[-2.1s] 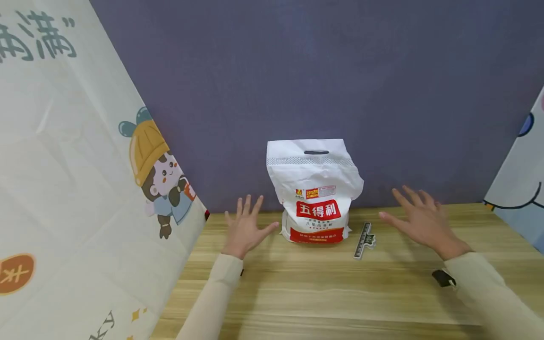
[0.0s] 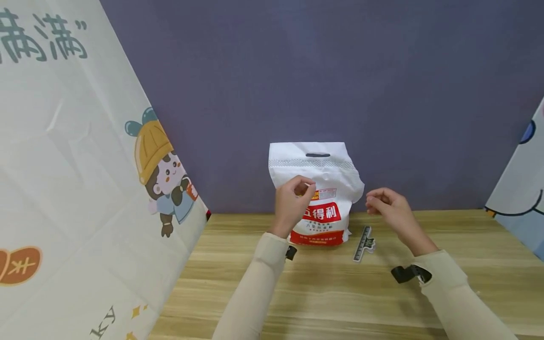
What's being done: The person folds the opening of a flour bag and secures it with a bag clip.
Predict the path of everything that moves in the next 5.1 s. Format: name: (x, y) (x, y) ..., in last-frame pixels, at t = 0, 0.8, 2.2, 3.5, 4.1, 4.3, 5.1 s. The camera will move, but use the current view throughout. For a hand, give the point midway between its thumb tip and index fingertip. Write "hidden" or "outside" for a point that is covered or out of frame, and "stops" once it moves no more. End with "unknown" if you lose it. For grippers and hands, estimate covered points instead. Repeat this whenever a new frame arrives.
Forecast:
left hand: (318, 185) (331, 180) (336, 145) (339, 149) (337, 147) stops
right hand: (372, 198) (370, 190) (362, 186) stops

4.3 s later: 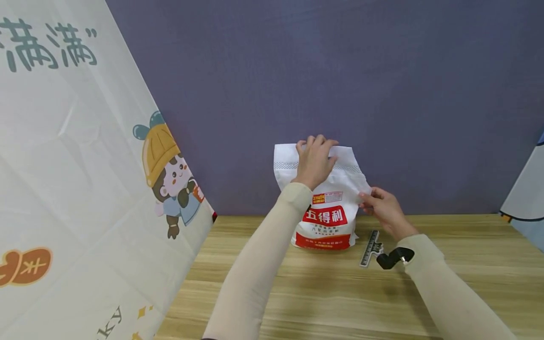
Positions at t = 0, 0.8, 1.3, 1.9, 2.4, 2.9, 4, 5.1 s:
left hand: (341, 149) (339, 148) (337, 148) (337, 148) (340, 148) (342, 151) (332, 154) (338, 160)

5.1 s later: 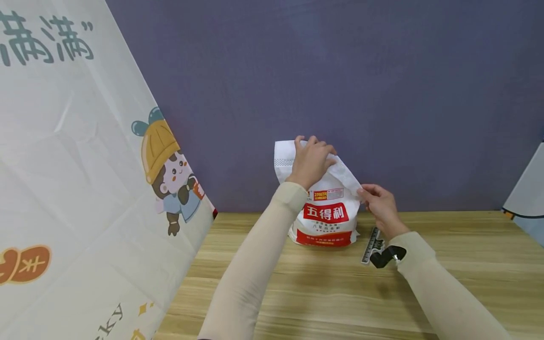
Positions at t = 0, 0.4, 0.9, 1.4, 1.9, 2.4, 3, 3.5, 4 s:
right hand: (363, 189) (365, 190) (366, 191) (367, 189) (369, 191) (372, 195) (384, 226) (388, 247) (386, 248)

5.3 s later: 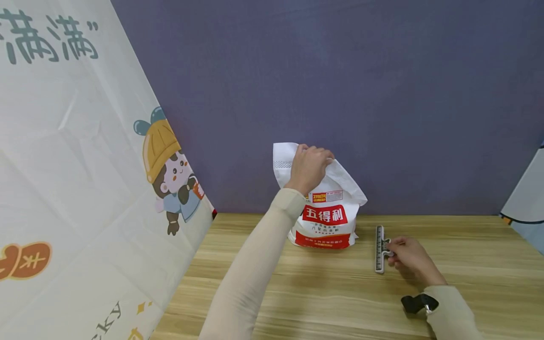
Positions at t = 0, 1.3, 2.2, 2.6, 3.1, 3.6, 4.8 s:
metal bag clip: (382, 249) (389, 226) (391, 221) (389, 217) (390, 214) (382, 207) (369, 187)
right hand: (393, 247) (403, 225) (404, 221) (404, 217) (405, 213) (399, 206) (384, 184)

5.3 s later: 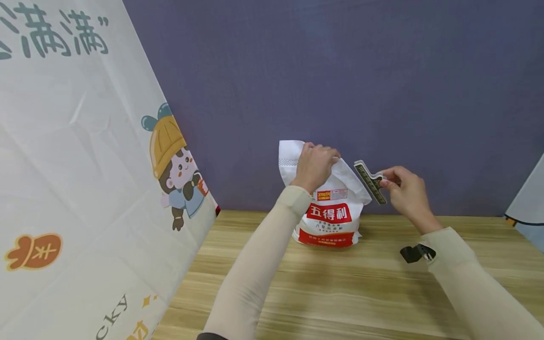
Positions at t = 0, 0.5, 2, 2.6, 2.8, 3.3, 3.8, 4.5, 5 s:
metal bag clip: (371, 181) (368, 177) (361, 174) (357, 177) stops
right hand: (386, 177) (384, 173) (375, 168) (371, 172) (370, 173) stops

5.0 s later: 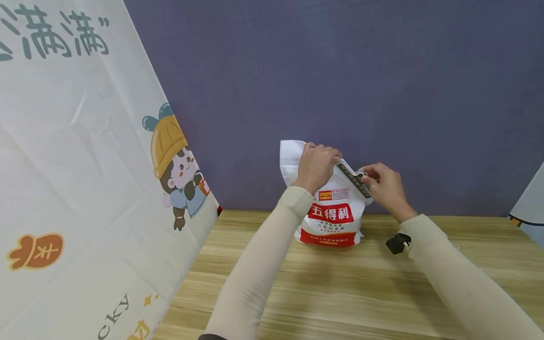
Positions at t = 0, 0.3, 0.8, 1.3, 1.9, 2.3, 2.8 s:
right hand: (368, 174) (367, 173) (368, 172) (367, 172) (368, 172) (369, 172) (381, 179)

